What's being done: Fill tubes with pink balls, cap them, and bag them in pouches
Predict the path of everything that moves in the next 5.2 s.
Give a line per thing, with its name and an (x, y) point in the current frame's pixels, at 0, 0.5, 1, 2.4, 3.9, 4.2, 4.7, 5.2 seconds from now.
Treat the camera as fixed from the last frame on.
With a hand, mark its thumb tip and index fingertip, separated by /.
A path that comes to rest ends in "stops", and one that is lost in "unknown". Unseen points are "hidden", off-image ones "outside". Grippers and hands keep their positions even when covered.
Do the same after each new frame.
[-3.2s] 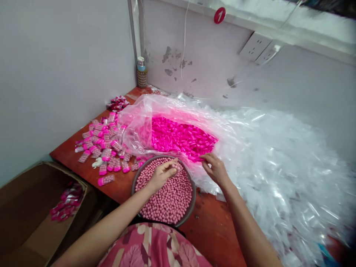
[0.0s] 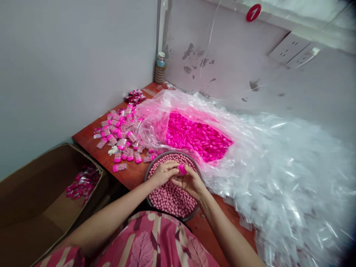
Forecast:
clear tubes filled with pink balls: (176, 170) (127, 113) (130, 114) hidden hidden hidden hidden hidden
bright pink caps: (182, 170) (130, 108) (131, 108) hidden hidden hidden hidden hidden
clear tubes filled with pink balls: hidden (177, 170) (180, 169) (174, 166) (177, 171) (185, 179) (177, 175) (131, 112)
bright pink caps: hidden hidden hidden hidden (190, 172) (192, 180) (183, 175) (136, 107)
left hand: (180, 169)/(184, 166) (132, 113)/(129, 106) (179, 169)/(182, 168) (179, 169)/(181, 165) (181, 172)/(184, 166) (186, 180)/(190, 175) (180, 173)/(185, 173) (132, 112)/(127, 109)
right hand: (185, 165)/(179, 166) (179, 170)/(181, 167) (181, 171)/(183, 168) (217, 148)/(215, 145) (200, 180)/(196, 170) (196, 178)/(189, 175) (184, 170)/(178, 172) (185, 177)/(179, 180)

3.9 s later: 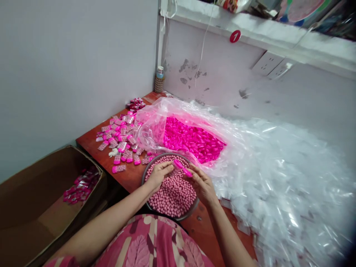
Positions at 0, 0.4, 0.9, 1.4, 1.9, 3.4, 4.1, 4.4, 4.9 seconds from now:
clear tubes filled with pink balls: (172, 167) (178, 174) (172, 172) (132, 115) hidden hidden hidden hidden hidden
bright pink caps: (183, 168) (185, 174) (178, 171) (136, 110) hidden hidden hidden hidden hidden
bunch of clear plastic tubes: hidden hidden hidden hidden (241, 201) (196, 196) (189, 194) (186, 192) (180, 190)
left hand: (175, 167)/(178, 163) (180, 175)/(183, 171) (174, 169)/(179, 169) (132, 115)/(128, 113) (175, 166)/(175, 162) (200, 181)/(200, 173) (172, 161)/(173, 154) (178, 177)/(179, 169) (184, 198)/(184, 176)
right hand: (192, 175)/(189, 167) (189, 172)/(182, 170) (178, 167)/(173, 168) (179, 174)/(174, 177) (234, 198)/(251, 201) (201, 200)/(203, 187) (196, 196)/(197, 185) (193, 195)/(194, 184) (187, 197)/(187, 195)

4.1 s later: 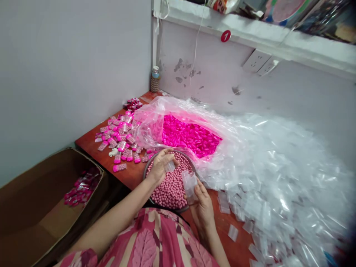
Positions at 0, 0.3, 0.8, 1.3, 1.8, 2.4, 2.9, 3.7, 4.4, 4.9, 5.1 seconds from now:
bunch of clear plastic tubes: (190, 185) (187, 183) (181, 182) (179, 183) (178, 182) (157, 161) (168, 174) (175, 200) (187, 204) (196, 193) (196, 191)
small bunch of clear plastic tubes: hidden hidden hidden hidden hidden (187, 191) (214, 203) (212, 198) stops
left hand: (173, 155)/(173, 149) (179, 170)/(179, 162) (185, 188)/(184, 168) (182, 181)/(181, 167) (181, 179)/(178, 167) (159, 155)/(156, 148) (167, 163)/(170, 165) (178, 176)/(188, 193) (189, 179)/(202, 196) (196, 200)/(196, 188) (190, 188)/(190, 183)
right hand: (196, 187)/(196, 177) (193, 185)/(194, 176) (188, 187)/(188, 185) (186, 186)/(185, 186) (185, 188)/(186, 189) (190, 190)/(191, 191) (216, 201)/(217, 203) (179, 203)/(176, 201) (184, 211)/(185, 190) (195, 187)/(187, 188) (195, 187)/(188, 186)

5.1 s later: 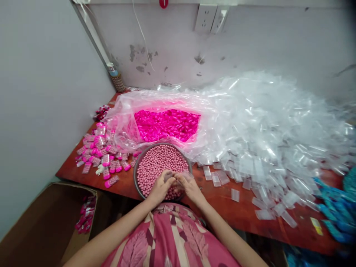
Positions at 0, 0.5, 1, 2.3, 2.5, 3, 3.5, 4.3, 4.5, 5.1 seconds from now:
bunch of clear plastic tubes: (181, 178) (170, 177) (170, 180) (168, 177) (163, 184) (161, 181) (167, 180) (173, 172) (174, 167) (145, 163)
single clear plastic tube: (235, 195) (235, 195) (227, 193) hidden hidden hidden hidden hidden hidden hidden
single clear plastic tube: hidden hidden hidden hidden hidden hidden hidden (130, 169) (130, 169) (138, 165)
left hand: (174, 178)/(174, 172) (171, 178)/(174, 170) (178, 184)/(176, 177) (163, 179)/(169, 170) (161, 193)/(164, 172) (152, 174)/(158, 168) (159, 173)/(158, 175) (165, 179)/(166, 178) (151, 179)/(150, 178) (134, 175)/(133, 176)
right hand: (178, 175)/(173, 176) (176, 175)/(168, 166) (230, 186)/(226, 191) (166, 183)/(168, 171) (164, 194)/(166, 170) (158, 190)/(161, 169) (161, 182)/(166, 173) (166, 175)/(168, 167) (166, 170)/(170, 164) (143, 165)/(147, 161)

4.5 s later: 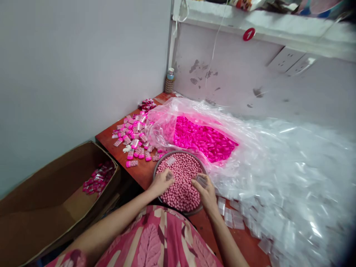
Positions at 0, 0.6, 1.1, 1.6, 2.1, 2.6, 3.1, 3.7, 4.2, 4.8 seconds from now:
bunch of clear plastic tubes: (201, 181) (173, 163) (176, 172) (183, 175) (183, 179) (184, 179) (188, 180) (183, 175) stops
left hand: (174, 180)/(173, 178) (161, 168)/(159, 168) (181, 178)/(177, 168) (179, 173)/(178, 164) (189, 190)/(188, 168) (190, 186)/(187, 166) (185, 178)/(181, 162) (181, 164)/(184, 165) (193, 177)/(194, 164) (181, 175)/(180, 173)
right hand: (192, 180)/(197, 176) (170, 164)/(174, 161) (182, 170)/(179, 170) (179, 180)/(182, 174) (176, 189)/(188, 163) (179, 188)/(191, 165) (185, 185)/(186, 171) (183, 177)/(180, 176) unknown

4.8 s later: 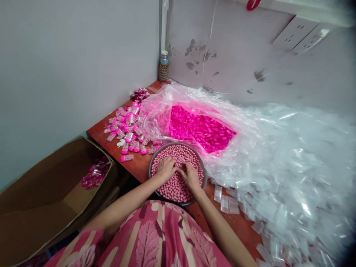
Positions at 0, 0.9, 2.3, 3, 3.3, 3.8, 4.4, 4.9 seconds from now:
bunch of clear plastic tubes: (178, 168) (182, 169) (189, 160) (187, 167) (188, 168) (185, 173) (180, 168) (172, 163)
bright pink caps: hidden hidden (193, 153) (192, 163) (194, 168) (189, 170) (184, 166) (175, 159)
left hand: (177, 168)/(176, 166) (181, 167)/(182, 164) (193, 162)/(195, 160) (188, 170)/(191, 170) (191, 173)/(191, 177) (189, 174)/(186, 180) (182, 169)/(185, 171) (174, 162)/(176, 162)
right hand: (181, 170)/(182, 163) (183, 173)/(182, 169) (197, 162)/(201, 165) (190, 171)/(195, 170) (192, 175)/(199, 176) (190, 177)/(194, 178) (185, 176)/(184, 159) (172, 172)/(176, 154)

